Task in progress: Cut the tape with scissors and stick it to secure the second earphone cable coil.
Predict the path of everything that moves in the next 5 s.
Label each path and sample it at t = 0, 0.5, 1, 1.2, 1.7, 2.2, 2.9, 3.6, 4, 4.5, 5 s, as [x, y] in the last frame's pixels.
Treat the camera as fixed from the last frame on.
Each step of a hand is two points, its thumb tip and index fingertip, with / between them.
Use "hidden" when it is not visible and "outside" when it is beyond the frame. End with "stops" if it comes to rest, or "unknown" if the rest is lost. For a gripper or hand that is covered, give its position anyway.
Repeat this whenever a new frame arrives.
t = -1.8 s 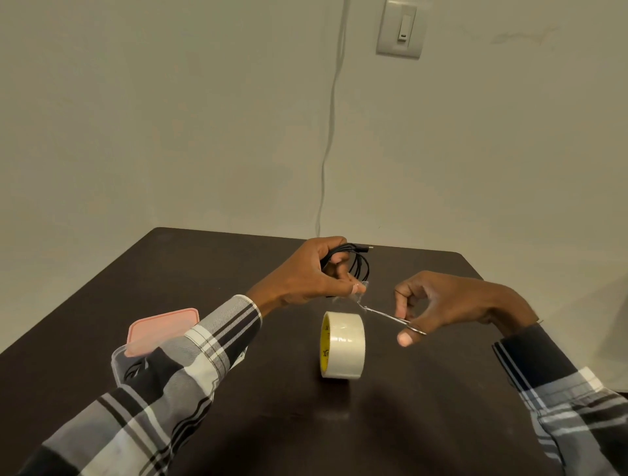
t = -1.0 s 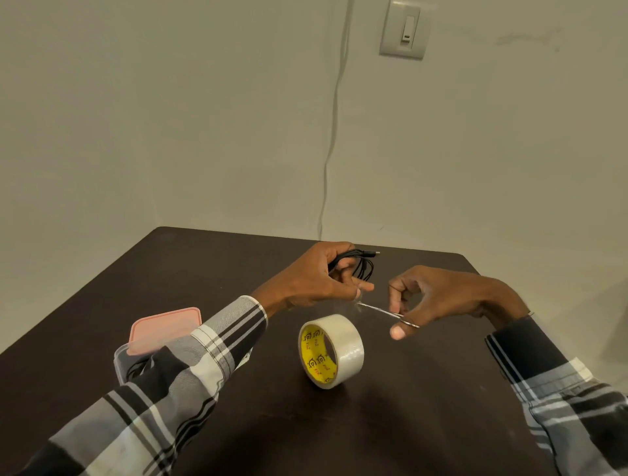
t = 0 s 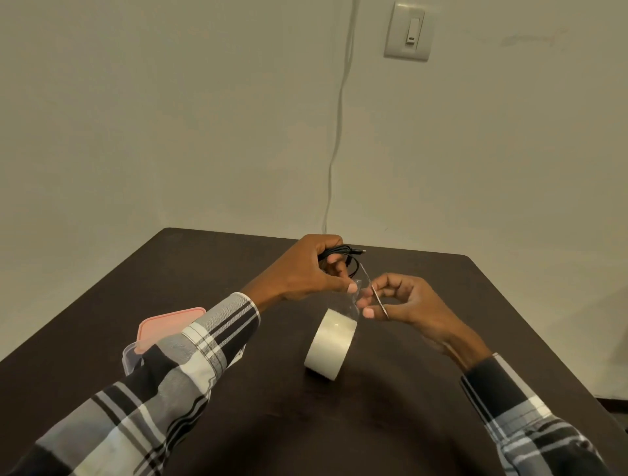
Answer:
clear tape roll with yellow core: [331, 344] [333, 337] [330, 331] [326, 322] [361, 336] [391, 361] stops
small metal scissors: [375, 292] [362, 310] [373, 298] [361, 307] [386, 308] [394, 319] [390, 340] [389, 343] [386, 340] [386, 354] [386, 354]
coiled black earphone cable: [342, 259] [337, 254] [328, 249] [326, 244] [285, 228] [314, 272] [327, 286] [323, 288] [323, 289] [327, 293] [322, 291]
piece of clear tape: [356, 292] [346, 282] [339, 273] [338, 268] [308, 237] [334, 284] [347, 299] [345, 301] [345, 303] [350, 305] [345, 302]
left hand: [352, 285]/[331, 266] [345, 275]/[327, 264] [339, 266]/[317, 259] [337, 262]/[317, 255] [309, 224]/[276, 226] [333, 267]/[306, 271] [346, 282]/[320, 286] [344, 283]/[317, 287] [345, 284]/[319, 288] [348, 287]/[320, 289] [344, 291]/[315, 288]
right hand: [366, 316]/[366, 298] [351, 333]/[349, 303] [349, 312]/[353, 304] [337, 335]/[346, 314] [366, 339]/[376, 314] [379, 347]/[395, 337] [388, 362]/[404, 357] [394, 355]/[403, 359] [392, 361]/[401, 357] [392, 334]/[396, 337] [361, 283]/[349, 291]

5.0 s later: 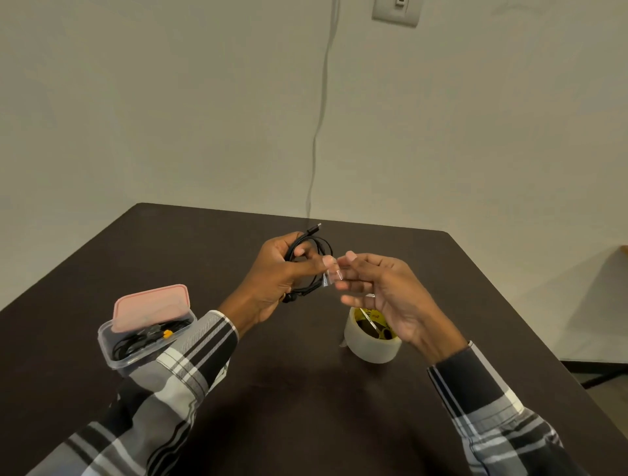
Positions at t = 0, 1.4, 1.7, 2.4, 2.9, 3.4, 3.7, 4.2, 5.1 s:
coiled black earphone cable: [308, 263] [301, 267] [295, 269] [310, 276] [313, 295] [316, 299] [317, 303] [324, 304] [333, 296]
piece of clear tape: [332, 274] [338, 277] [353, 270] [327, 251] [323, 255] [325, 264] [329, 262] [336, 262] [342, 258]
left hand: [330, 262]/[302, 259] [324, 275]/[306, 268] [324, 259]/[304, 269] [303, 227]/[293, 263] [323, 239]/[308, 280] [323, 250]/[316, 282] [331, 252]/[324, 283] [335, 264]/[332, 292] [333, 264]/[337, 243]
right hand: [348, 254]/[335, 263] [341, 269]/[341, 272] [362, 256]/[360, 257] [340, 249]/[341, 240] [332, 267]/[333, 241] [324, 275]/[323, 256] [324, 275]/[324, 257] [329, 280]/[333, 256] [338, 274]/[340, 246]

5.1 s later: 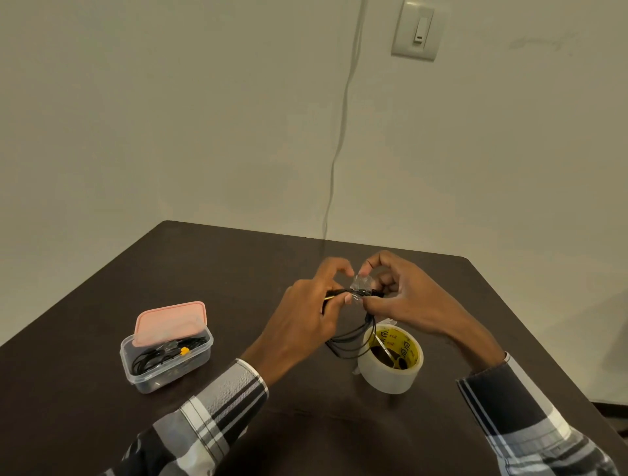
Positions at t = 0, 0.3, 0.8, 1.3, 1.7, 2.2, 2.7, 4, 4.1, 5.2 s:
coiled black earphone cable: [350, 323] [352, 321] [347, 319] [347, 315] [347, 313] [345, 314] [344, 316] [346, 322] [344, 316] [181, 312]
piece of clear tape: [360, 286] [362, 286] [353, 278] [352, 274] [349, 279] [350, 286] [348, 288] [355, 294] [350, 287] [180, 286]
left hand: [351, 291]/[355, 270] [350, 291]/[357, 274] [344, 290]/[342, 272] [343, 287]/[347, 267] [340, 289]/[345, 273] [332, 284]/[341, 276] [338, 287]/[344, 281] [346, 292]/[346, 288] [341, 290]/[340, 286] [150, 307]/[152, 303]
right hand: [356, 301]/[358, 274] [352, 296]/[355, 277] [348, 294]/[363, 270] [352, 289]/[357, 273] [353, 290]/[353, 272] [348, 291]/[344, 285] [353, 298]/[349, 281] [358, 307]/[356, 276] [359, 309]/[361, 274] [203, 298]/[208, 296]

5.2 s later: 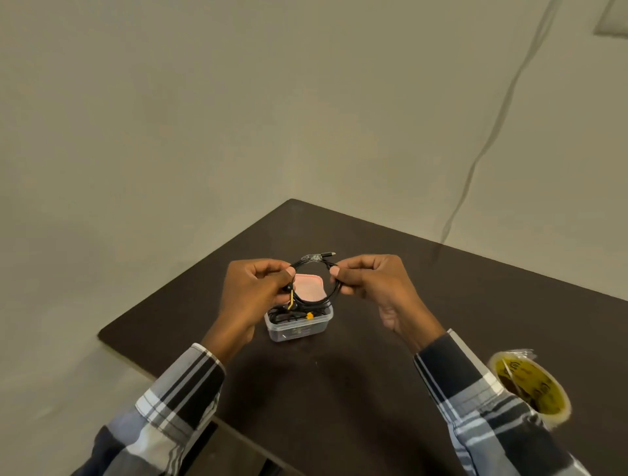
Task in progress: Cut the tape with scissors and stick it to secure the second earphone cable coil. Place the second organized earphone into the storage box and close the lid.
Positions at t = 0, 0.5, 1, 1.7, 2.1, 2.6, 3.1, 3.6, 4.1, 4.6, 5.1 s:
coiled black earphone cable: [314, 281] [297, 296] [307, 318] [312, 328] [312, 338] [312, 338] [312, 338] [312, 338] hidden hidden hidden
piece of clear tape: [315, 258] [299, 277] [312, 300] [313, 309] hidden hidden hidden hidden hidden hidden hidden
clear plastic storage box: [299, 321] [299, 321] [310, 338] [315, 346] [314, 350] [316, 349] [316, 349] [316, 349] [316, 349] [315, 358] [314, 358]
pink plastic lid: [307, 288] [307, 288] [307, 288] [307, 288] [307, 288] [307, 288] [294, 289] [305, 279] [312, 328] [315, 331] [317, 333]
left hand: [290, 270]/[293, 267] [278, 284]/[283, 283] [293, 296]/[293, 295] [291, 309]/[288, 297] [299, 313]/[296, 309] [297, 307]/[296, 307] [270, 288]/[266, 282] [266, 259]/[276, 272] [281, 315]/[275, 294] [288, 312]/[284, 296] [289, 316]/[288, 298]
right hand: [333, 273]/[335, 273] [312, 292]/[317, 294] [323, 300]/[334, 314] [323, 307]/[323, 306] [323, 318]/[328, 321] [326, 311]/[334, 319] [320, 292]/[320, 296] [337, 265]/[333, 280] [344, 325]/[346, 324] [349, 329]/[356, 321] [349, 327]/[349, 321]

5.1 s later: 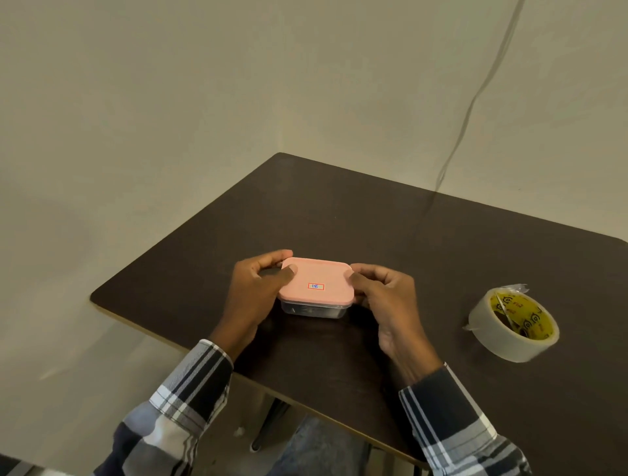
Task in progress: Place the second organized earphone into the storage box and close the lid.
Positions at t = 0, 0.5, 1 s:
clear plastic storage box: [315, 306] [317, 305] [293, 274]
pink plastic lid: [317, 281] [318, 279] [286, 250]
left hand: [288, 265]/[286, 248] [287, 265]/[283, 249] [287, 269]/[253, 230]
right hand: [349, 273]/[349, 267] [343, 287]/[351, 261] [308, 263]/[311, 235]

